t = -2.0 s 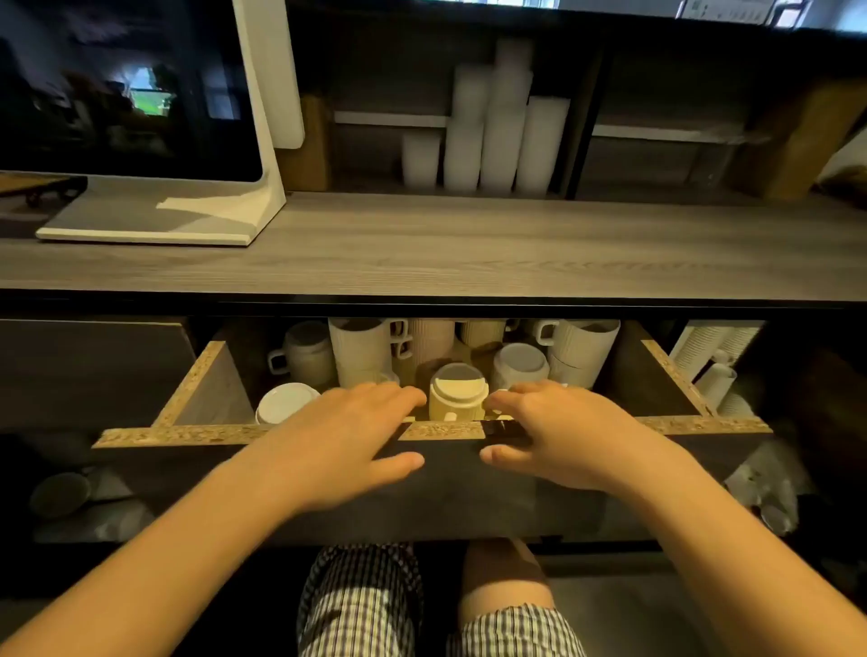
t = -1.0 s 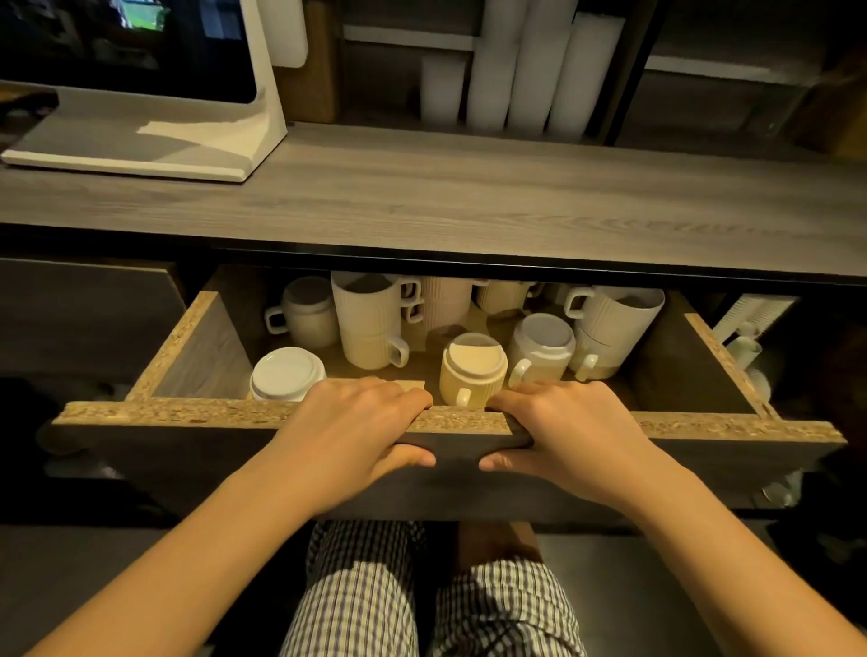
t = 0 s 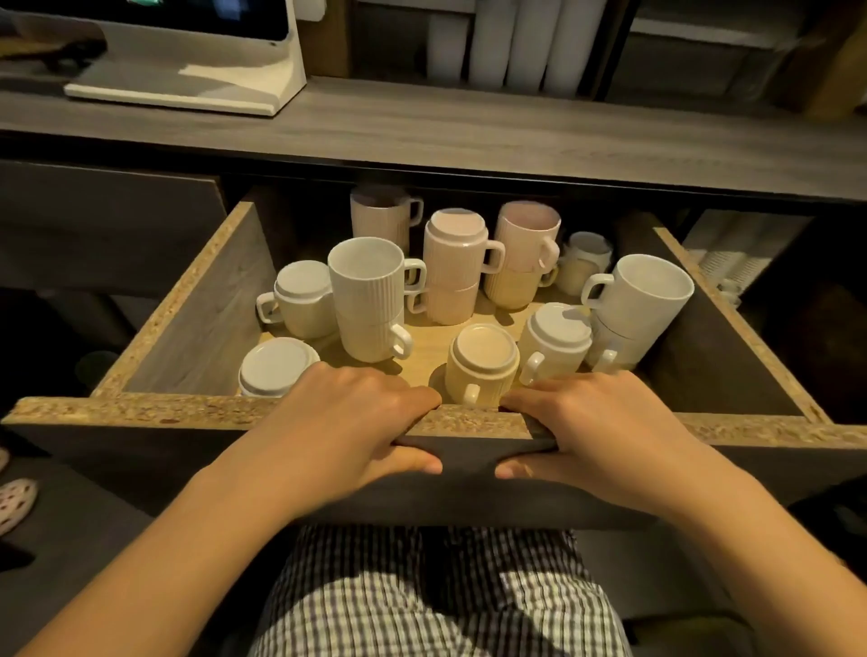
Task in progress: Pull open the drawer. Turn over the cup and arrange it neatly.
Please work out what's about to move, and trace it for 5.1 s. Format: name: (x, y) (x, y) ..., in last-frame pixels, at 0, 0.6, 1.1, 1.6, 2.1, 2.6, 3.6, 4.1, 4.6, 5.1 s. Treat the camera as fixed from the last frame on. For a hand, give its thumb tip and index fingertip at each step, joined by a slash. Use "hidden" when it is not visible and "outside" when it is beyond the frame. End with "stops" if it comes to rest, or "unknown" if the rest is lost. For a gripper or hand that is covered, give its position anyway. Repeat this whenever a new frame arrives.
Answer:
wooden drawer: (440, 386) (439, 420) (441, 412) stops
white ribbed mug: (276, 370) (276, 370) (276, 370) (276, 370) (274, 439) (275, 350) (256, 414) (246, 429) (262, 440) (262, 440)
white ribbed mug: (367, 278) (367, 278) (367, 278) (367, 278) (367, 278) (367, 278) (367, 278) (367, 278) (367, 278) (397, 338)
left hand: (450, 464)/(423, 420) (457, 563)/(459, 458) (452, 487)/(460, 449) (313, 401)/(313, 370) (295, 458)/(305, 392) (275, 386)/(307, 316) (237, 429)/(263, 346) (229, 428)/(249, 356) (304, 359)/(292, 308) (347, 354)/(335, 285)
right hand: (480, 465)/(479, 396) (485, 558)/(480, 463) (466, 475)/(437, 430) (364, 380)/(342, 355) (356, 415)/(347, 399) (352, 395)/(316, 285) (243, 443)/(268, 374) (237, 441)/(260, 386) (350, 326)/(287, 264) (370, 334)/(309, 278)

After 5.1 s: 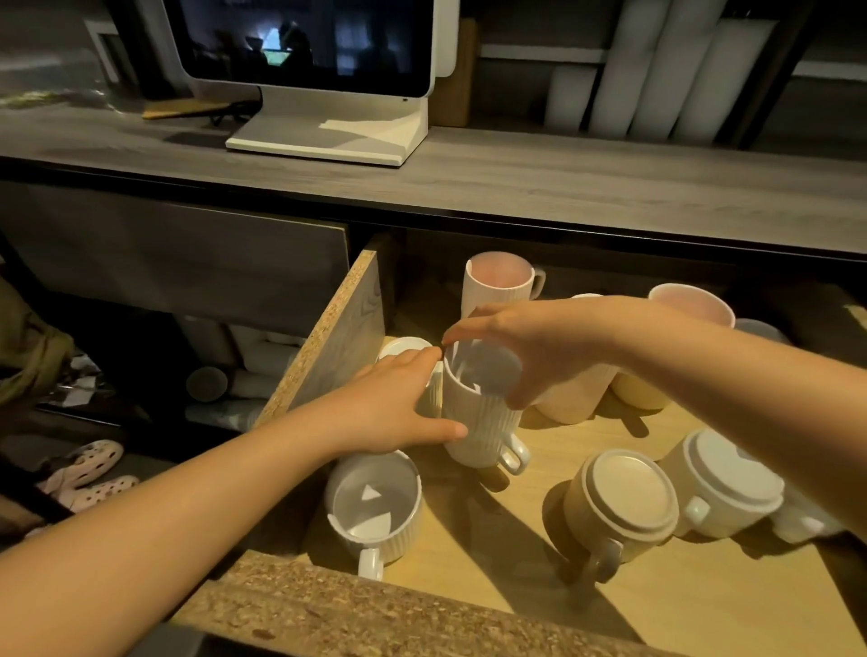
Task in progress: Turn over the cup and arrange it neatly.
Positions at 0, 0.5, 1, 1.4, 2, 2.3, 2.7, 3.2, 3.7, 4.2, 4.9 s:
white ribbed mug: (481, 383) (486, 376) (520, 494) (488, 523) (480, 524) (484, 531) stops
yellow ribbed mug: (622, 504) (622, 504) (622, 504) (622, 504) (622, 504) (622, 504) (634, 505) (665, 437) (700, 399) (674, 452) (613, 558)
left hand: (472, 425)/(459, 342) (493, 427)/(492, 330) (437, 500)/(463, 417) (403, 541)/(420, 452) (417, 525)/(444, 448) (536, 488)/(553, 425) (583, 491)/(593, 430) (603, 468)/(605, 366) (671, 461)/(662, 335) (685, 517)/(687, 377) (511, 568)/(557, 494)
right hand: (496, 403)/(435, 334) (481, 369)/(496, 319) (498, 540)/(491, 417) (465, 557)/(471, 451) (455, 503)/(473, 426) (592, 454)/(573, 402) (584, 511)/(594, 457) (645, 469)/(630, 380) (693, 451)/(660, 363) (641, 406)/(623, 396) (615, 505)/(588, 485)

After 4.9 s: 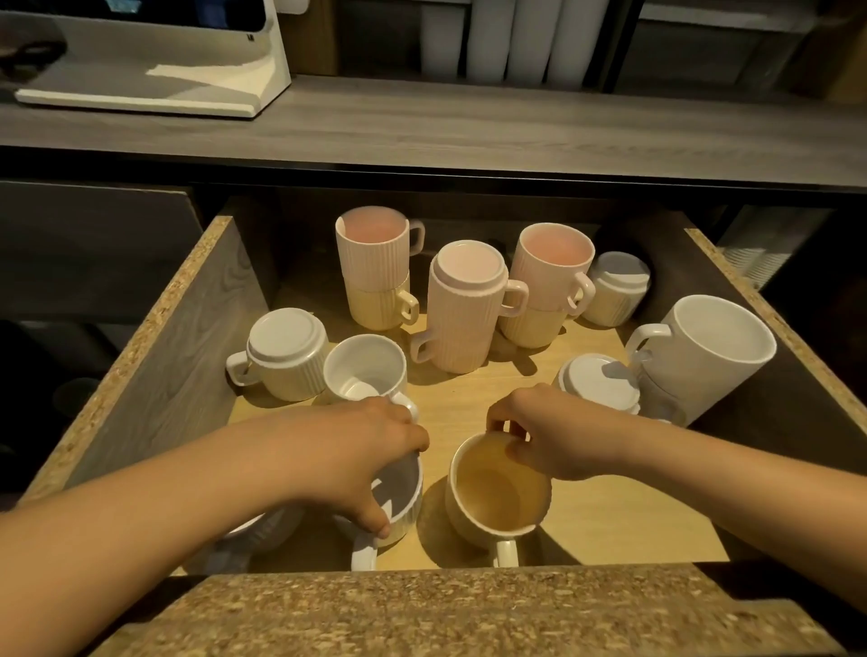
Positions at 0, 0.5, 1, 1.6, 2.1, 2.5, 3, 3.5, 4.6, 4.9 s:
white ribbed mug: (597, 387) (597, 387) (597, 387) (588, 379) (612, 321) (638, 340) (648, 419) (608, 490) stops
left hand: (399, 524)/(444, 443) (465, 452)/(487, 398) (551, 415)/(551, 371) (522, 410)/(527, 358) (550, 380)/(543, 287) (612, 398)/(597, 280) (606, 449)/(603, 351) (547, 522)/(552, 441) (673, 350)/(664, 326) (672, 379)/(664, 306)
right hand: (498, 442)/(476, 428) (539, 373)/(510, 354) (555, 378)/(554, 349) (546, 397)/(546, 345) (581, 374)/(572, 271) (619, 315)/(572, 294) (634, 359)/(604, 347) (605, 435)/(578, 426) (684, 365)/(671, 281) (694, 370)/(672, 280)

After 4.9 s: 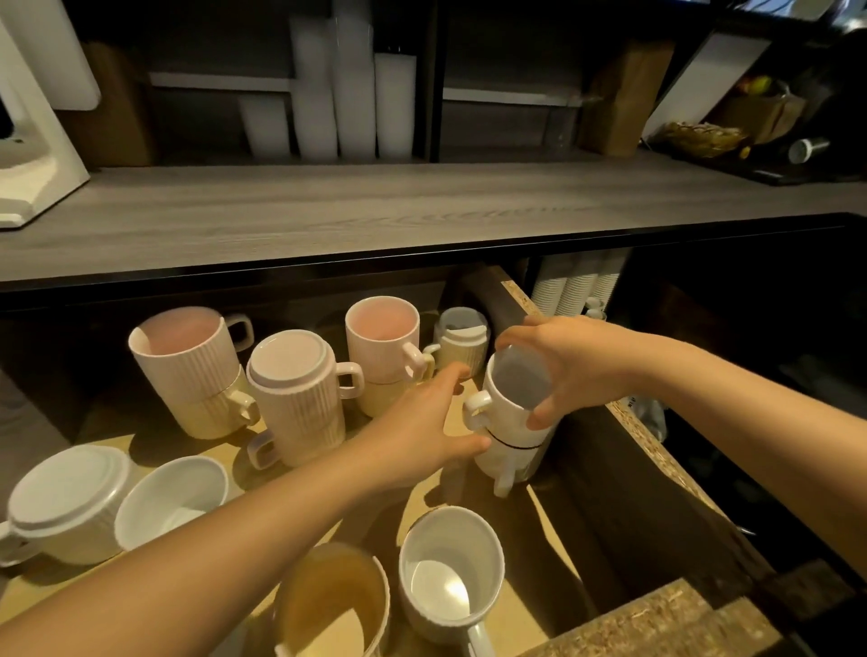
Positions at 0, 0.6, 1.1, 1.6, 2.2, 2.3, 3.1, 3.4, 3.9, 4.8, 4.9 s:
white ribbed mug: (522, 397) (478, 403) (562, 468) (553, 551) (553, 553) (558, 552) (511, 540) stops
white ribbed mug: (73, 504) (73, 504) (73, 504) (73, 504) (73, 504) (73, 504) (73, 504) (73, 508) (77, 510) outside outside
left hand: (497, 435)/(483, 361) (492, 460)/(481, 360) (494, 531)/(495, 432) (454, 610)/(478, 495) (464, 613)/(484, 499) (462, 600)/(484, 494) (91, 521)/(137, 432) (64, 536)/(117, 434) (92, 532)/(128, 438) outside/(14, 382) outside/(13, 381)
right hand: (514, 421)/(485, 336) (499, 407)/(460, 334) (549, 491)/(523, 387) (558, 570)/(495, 478) (560, 572)/(499, 483) (544, 553)/(497, 481) (207, 477)/(176, 441) (158, 530)/(128, 466) (161, 549)/(162, 497) (41, 513)/outside (38, 507)/outside

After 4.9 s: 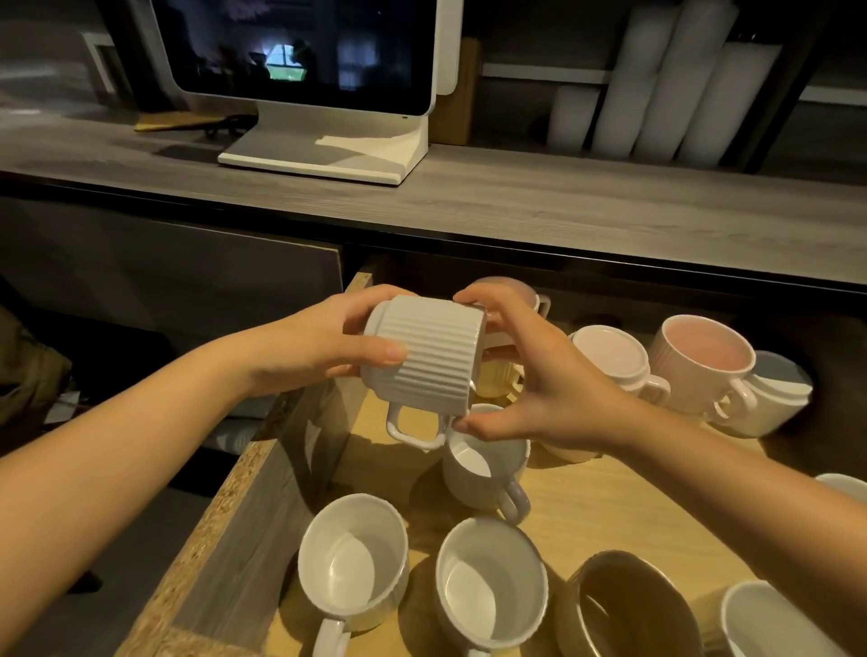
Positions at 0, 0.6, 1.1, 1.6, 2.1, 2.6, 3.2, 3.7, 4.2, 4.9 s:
white ribbed mug: (485, 458) (485, 458) (485, 458) (472, 461) (488, 462) (499, 471) stops
white ribbed mug: (424, 355) (384, 418) (379, 440) (385, 456) (393, 458) (404, 435) stops
pink ribbed mug: (610, 359) (610, 359) (610, 359) (610, 359) (610, 359) (610, 359) (584, 374) (655, 369) (628, 404) (665, 478)
left hand: (406, 367)/(437, 313) (372, 418)/(392, 357) (363, 429)/(370, 387) (416, 461)/(436, 393) (410, 465)/(439, 400) (445, 450)/(460, 386) (570, 420)/(562, 349) (620, 441)/(620, 320) (652, 471)/(642, 332) (558, 475)/(553, 398)
right hand: (448, 418)/(448, 299) (361, 434)/(387, 363) (349, 459)/(376, 393) (467, 481)/(433, 408) (457, 465)/(472, 413) (473, 429)/(485, 389) (563, 399)/(558, 323) (653, 354)/(648, 318) (684, 369)/(660, 347) (683, 430)/(660, 418)

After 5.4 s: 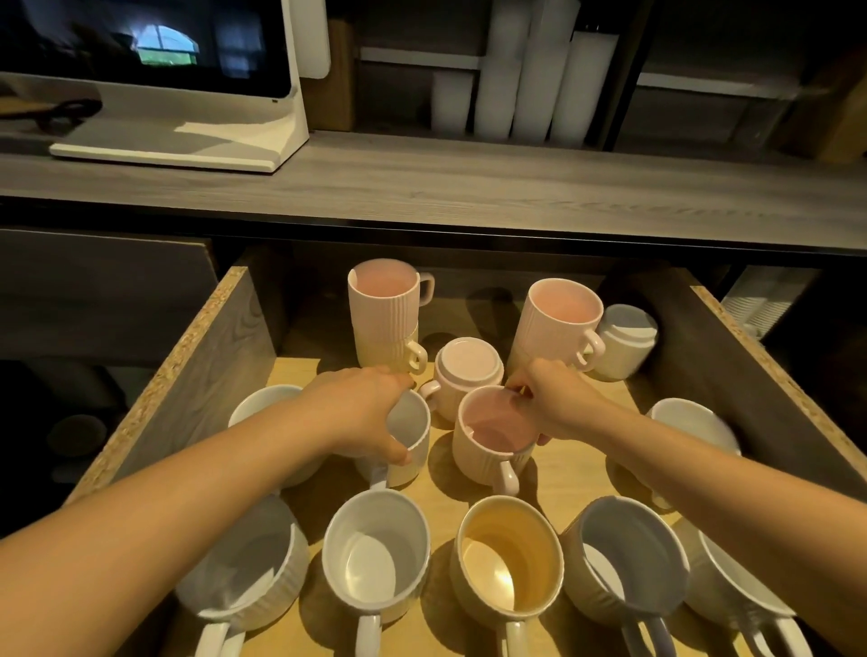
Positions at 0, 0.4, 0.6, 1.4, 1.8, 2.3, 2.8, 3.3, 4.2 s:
pink ribbed mug: (559, 320) (559, 320) (559, 320) (559, 322) (557, 314) (597, 387) (576, 438) (581, 445) (581, 445)
left hand: (417, 451)/(423, 379) (417, 448)/(421, 381) (416, 452)/(422, 380) (536, 363)/(524, 286) (560, 339)/(552, 275) (560, 420)/(576, 356) (523, 451)/(538, 386) (543, 440)/(546, 392) (622, 455)/(626, 394)
right hand: (507, 396)/(498, 389) (502, 400)/(492, 391) (500, 399)/(490, 391) (559, 338)/(550, 275) (552, 328)/(552, 260) (585, 400)/(586, 335) (560, 448)/(560, 389) (596, 403)/(592, 372) (669, 465)/(624, 397)

